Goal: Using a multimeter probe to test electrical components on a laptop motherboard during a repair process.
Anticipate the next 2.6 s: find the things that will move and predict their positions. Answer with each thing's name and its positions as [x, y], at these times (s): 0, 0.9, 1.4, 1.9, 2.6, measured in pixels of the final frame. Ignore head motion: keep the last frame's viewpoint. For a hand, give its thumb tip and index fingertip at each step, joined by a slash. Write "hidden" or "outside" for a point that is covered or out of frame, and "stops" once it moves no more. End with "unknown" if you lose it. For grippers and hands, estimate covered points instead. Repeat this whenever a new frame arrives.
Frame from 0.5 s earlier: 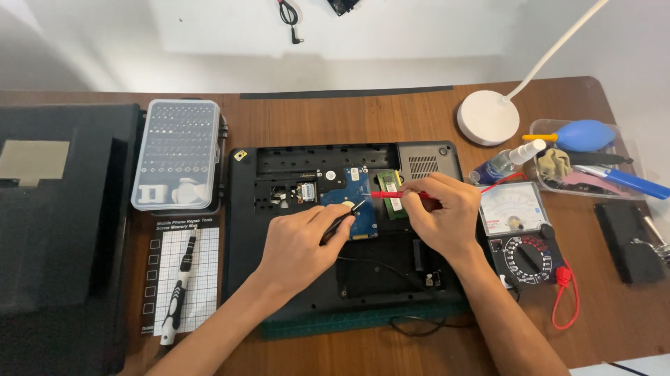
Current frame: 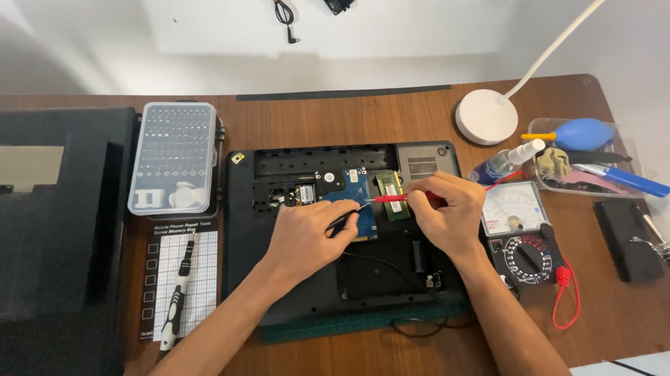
left hand: [351, 214]/[358, 211] [350, 214]/[356, 210] [352, 215]/[357, 211] [340, 216]/[350, 213] [341, 223]/[347, 221]
right hand: [415, 188]/[406, 196] [420, 192]/[407, 200] [419, 193]/[407, 200] [419, 191]/[410, 199] [409, 198]/[399, 209]

